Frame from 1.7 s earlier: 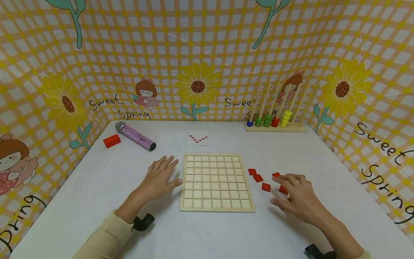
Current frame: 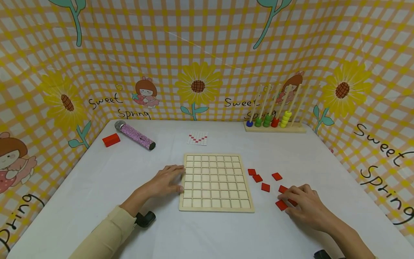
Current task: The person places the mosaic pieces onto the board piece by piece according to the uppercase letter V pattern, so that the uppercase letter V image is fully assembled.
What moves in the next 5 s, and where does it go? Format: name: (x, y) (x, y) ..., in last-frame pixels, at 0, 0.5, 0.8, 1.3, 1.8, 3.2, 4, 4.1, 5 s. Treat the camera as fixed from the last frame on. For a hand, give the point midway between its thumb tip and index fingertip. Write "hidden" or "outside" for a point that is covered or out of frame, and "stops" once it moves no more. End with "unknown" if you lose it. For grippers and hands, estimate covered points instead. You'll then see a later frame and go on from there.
red square mosaic tile: (281, 205) (282, 206) (282, 205) (280, 205) (276, 204) (237, 194) (226, 194) (225, 194) (217, 193)
right hand: (292, 203) (292, 204) (292, 204) (292, 203) (288, 203) (249, 193) (239, 191) (238, 191) (230, 191)

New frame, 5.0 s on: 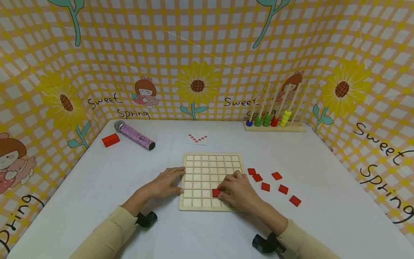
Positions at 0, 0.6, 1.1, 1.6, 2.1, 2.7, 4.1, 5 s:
right hand: (230, 191) (228, 192) (228, 192) (234, 189) (246, 185) (264, 184) (278, 186) (271, 185)

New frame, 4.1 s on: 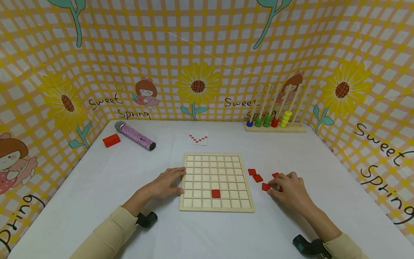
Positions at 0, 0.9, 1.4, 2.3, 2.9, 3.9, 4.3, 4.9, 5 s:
red square mosaic tile: (266, 187) (259, 185) (247, 183) (222, 183) (211, 184) (207, 186) stops
right hand: (279, 187) (271, 185) (260, 182) (235, 182) (224, 183) (219, 185) (219, 184) (222, 182) (224, 181)

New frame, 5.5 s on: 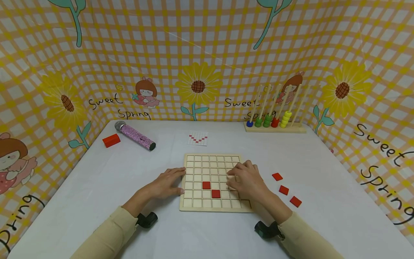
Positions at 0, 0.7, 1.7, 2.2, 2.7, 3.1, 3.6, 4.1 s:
red square mosaic tile: (258, 178) (258, 178) (258, 177) (258, 180) (257, 181) (257, 181) (246, 178) (230, 179)
right hand: (238, 178) (259, 176) (267, 177) (270, 180) (271, 181) (270, 179) (261, 178) (243, 178)

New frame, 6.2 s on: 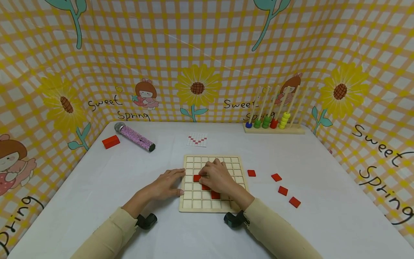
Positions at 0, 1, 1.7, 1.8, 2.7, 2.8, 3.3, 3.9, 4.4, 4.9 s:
red square mosaic tile: (252, 173) (252, 173) (252, 173) (252, 173) (252, 173) (251, 173) (251, 173) (251, 173) (245, 171) (233, 172)
right hand: (211, 177) (219, 176) (245, 174) (248, 173) (261, 171) (262, 171) (264, 171) (264, 172) (258, 171) (246, 171)

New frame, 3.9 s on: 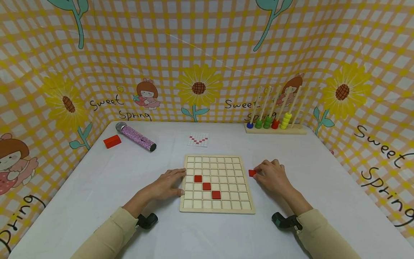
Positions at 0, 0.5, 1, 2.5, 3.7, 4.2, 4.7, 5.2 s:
red square mosaic tile: (252, 173) (246, 171) (234, 172) (195, 172) (190, 172) stops
right hand: (265, 172) (259, 171) (247, 172) (208, 171) stops

